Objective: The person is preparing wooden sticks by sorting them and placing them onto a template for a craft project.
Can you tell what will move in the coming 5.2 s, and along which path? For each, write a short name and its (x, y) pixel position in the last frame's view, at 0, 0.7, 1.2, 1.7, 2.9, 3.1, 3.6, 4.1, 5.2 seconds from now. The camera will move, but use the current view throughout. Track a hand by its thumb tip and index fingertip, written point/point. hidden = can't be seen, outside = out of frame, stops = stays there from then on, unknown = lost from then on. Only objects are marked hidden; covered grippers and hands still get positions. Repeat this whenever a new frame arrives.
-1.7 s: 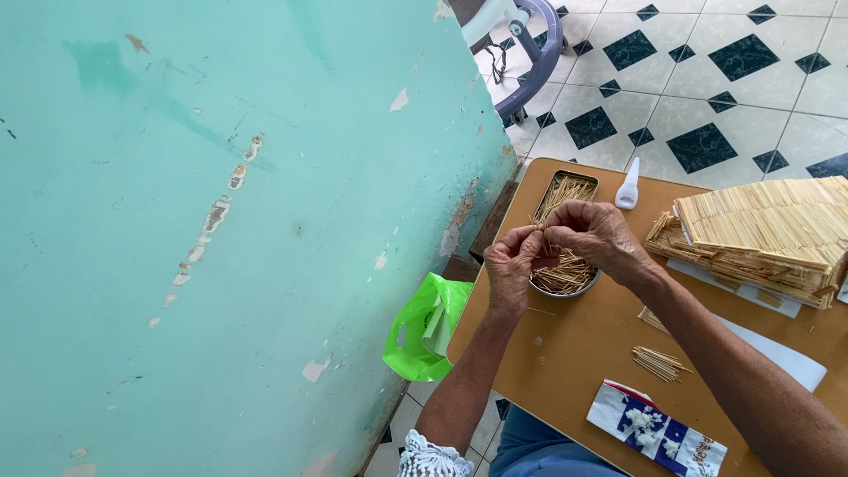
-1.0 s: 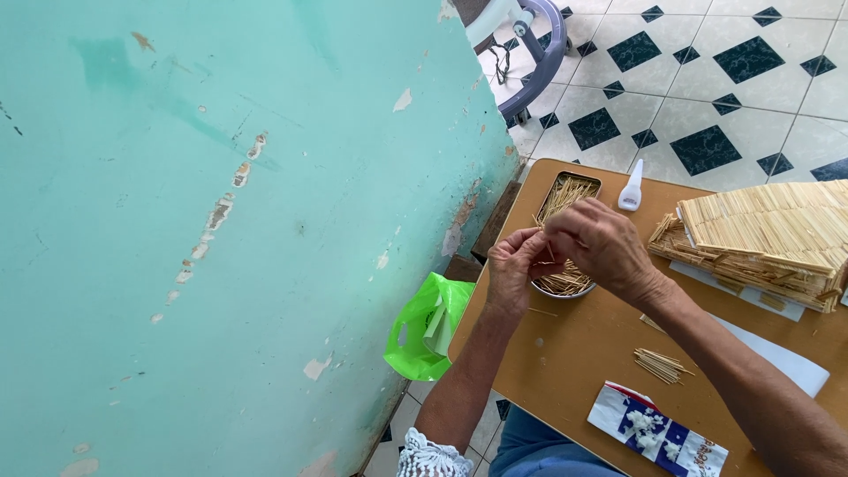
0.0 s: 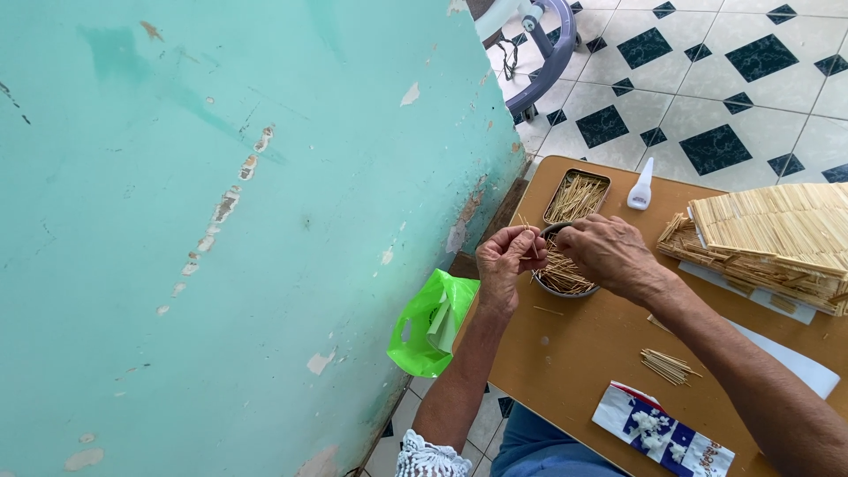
small bunch of wooden sticks: (530, 235) (552, 234) (554, 232) (529, 224) (546, 227) (553, 229) (553, 232) (573, 238) (596, 285)
left hand: (533, 231)/(536, 232) (560, 236)/(560, 236) (565, 229)/(564, 229) (535, 224)/(535, 224) (551, 226)/(550, 226) (558, 227)/(558, 227) (556, 232)/(560, 238) (579, 240)/(580, 242) (591, 279)/(603, 277)
right hand: (563, 251)/(569, 251) (559, 240)/(569, 215) (549, 215)/(558, 210) (574, 242)/(584, 242) (566, 244)/(568, 227) (570, 240)/(574, 229) (577, 229)/(568, 219) (587, 228)/(582, 224) (638, 289)/(633, 290)

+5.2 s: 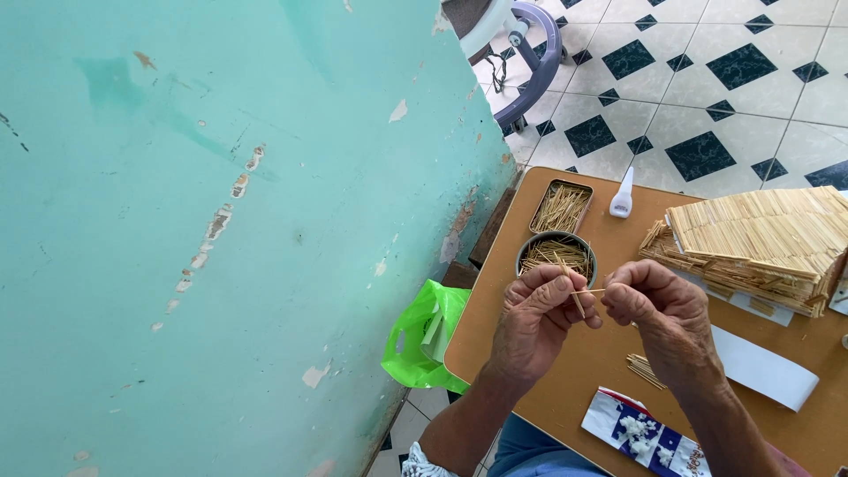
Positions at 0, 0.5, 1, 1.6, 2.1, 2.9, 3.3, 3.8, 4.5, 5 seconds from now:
small bunch of wooden sticks: (574, 289) (591, 291) (597, 302) (674, 347) hidden hidden hidden hidden outside hidden
left hand: (568, 283)/(579, 281) (590, 299)/(595, 286) (600, 320)/(605, 311) (682, 354)/(681, 343) (705, 365)/(715, 367) (751, 387)/(762, 392) (752, 393)/(763, 399) (823, 420)/(840, 425) outside outside
right hand: (614, 291)/(610, 293) (604, 310)/(616, 310) (606, 322)/(595, 303) (668, 356)/(671, 340) outside outside outside outside outside outside

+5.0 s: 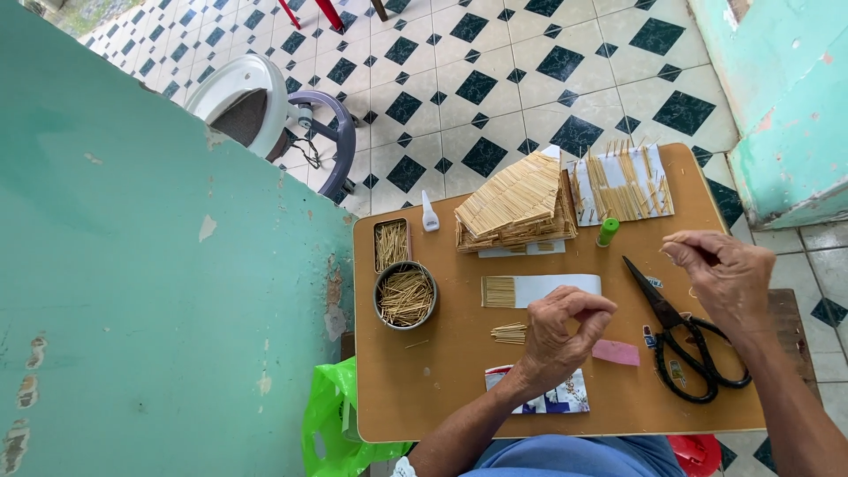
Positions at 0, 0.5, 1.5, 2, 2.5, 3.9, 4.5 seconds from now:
small bunch of wooden sticks: hidden hidden (609, 309) (599, 303) hidden (507, 273) (507, 276)
left hand: (610, 309)/(613, 311) (601, 315)/(606, 317) (612, 318)/(609, 321) (607, 321)/(603, 309) (586, 309)/(584, 291) (518, 285)/(517, 273) (518, 282)/(518, 274)
right hand: (662, 248)/(667, 237) (654, 237)/(658, 229) (617, 298)/(612, 294) (599, 310)/(598, 304) (578, 294)/(578, 283) (532, 324)/(537, 323) (534, 321)/(539, 323)

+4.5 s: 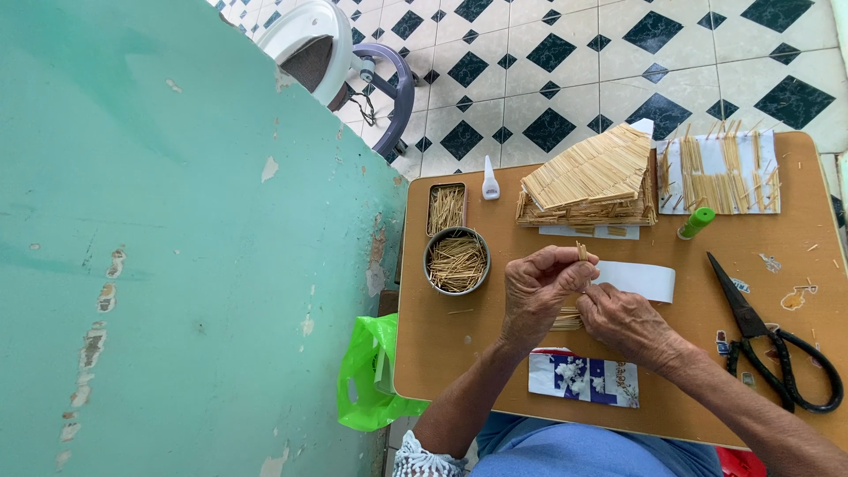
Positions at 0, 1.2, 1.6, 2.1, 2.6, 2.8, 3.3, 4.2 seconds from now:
small bunch of wooden sticks: (583, 254) (609, 277) (616, 279) (610, 277) (568, 250) (566, 248) (589, 258) (675, 274)
left hand: (595, 262)/(596, 253) (609, 289)/(615, 276) (619, 294)/(620, 282) (614, 290)/(613, 282) (575, 263)/(577, 251) (574, 262)/(575, 254) (594, 272)/(600, 264) (683, 291)/(686, 279)
right hand: (589, 308)/(594, 311) (629, 319)/(627, 324) (633, 313)/(631, 316) (629, 309)/(625, 309) (617, 306)/(619, 307) (596, 302)/(599, 304) (623, 310)/(611, 302) (685, 309)/(675, 307)

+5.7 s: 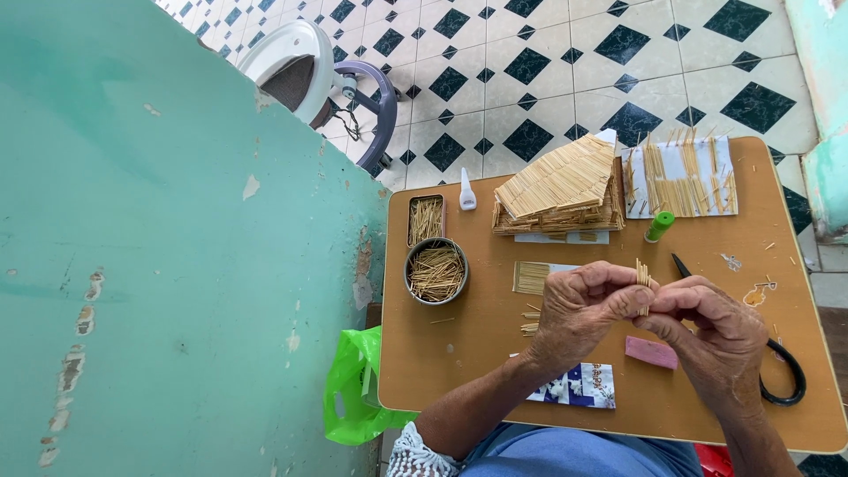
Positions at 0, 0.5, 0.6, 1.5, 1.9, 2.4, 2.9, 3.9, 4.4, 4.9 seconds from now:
small bunch of wooden sticks: (643, 278) (635, 278) (633, 276) (637, 278) (638, 280) (635, 280) (640, 284) (650, 261) (653, 263) (671, 275)
left hand: (648, 298)/(650, 284) (642, 295)/(643, 281) (639, 292)/(640, 279) (644, 296)/(645, 282) (648, 298)/(648, 287) (644, 299)/(643, 284) (647, 298)/(646, 287) (654, 281)/(656, 269) (655, 281)/(659, 272) (657, 302)/(671, 287)
right hand: (640, 320)/(648, 309) (637, 319)/(649, 308) (637, 319)/(644, 309) (639, 316)/(648, 307) (642, 318)/(650, 309) (641, 331)/(642, 311) (637, 317)/(636, 310) (649, 290)/(651, 285) (664, 302)/(671, 279) (662, 280)/(668, 278)

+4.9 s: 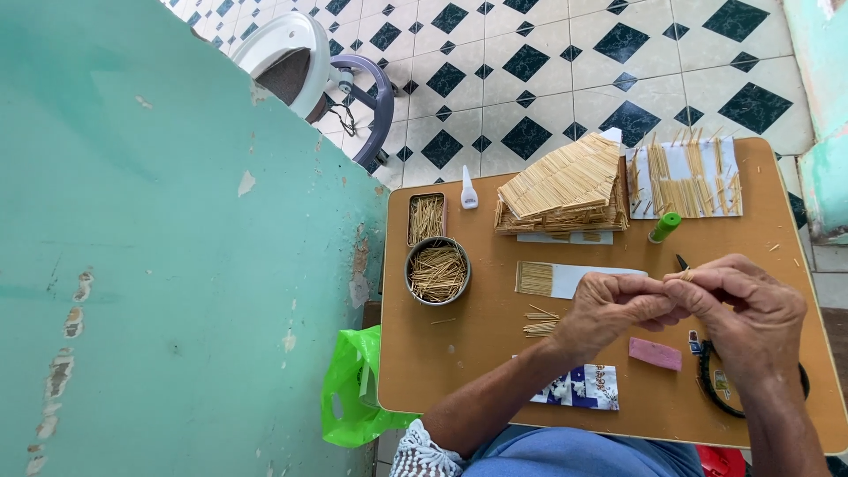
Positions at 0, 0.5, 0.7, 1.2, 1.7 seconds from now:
small bunch of wooden sticks: (680, 277) (679, 274) (672, 279) (657, 272) (706, 291)
pink rectangular block: (655, 354) (655, 354) (655, 354) (649, 354) (737, 316)
left hand: (665, 305)/(679, 290) (670, 305)/(682, 290) (669, 302)/(674, 291) (653, 289)/(659, 284) (697, 308)/(700, 300)
right hand: (671, 282)/(676, 280) (670, 280)/(675, 280) (673, 286)/(671, 281) (649, 369)/(655, 346) (730, 333)/(752, 293)

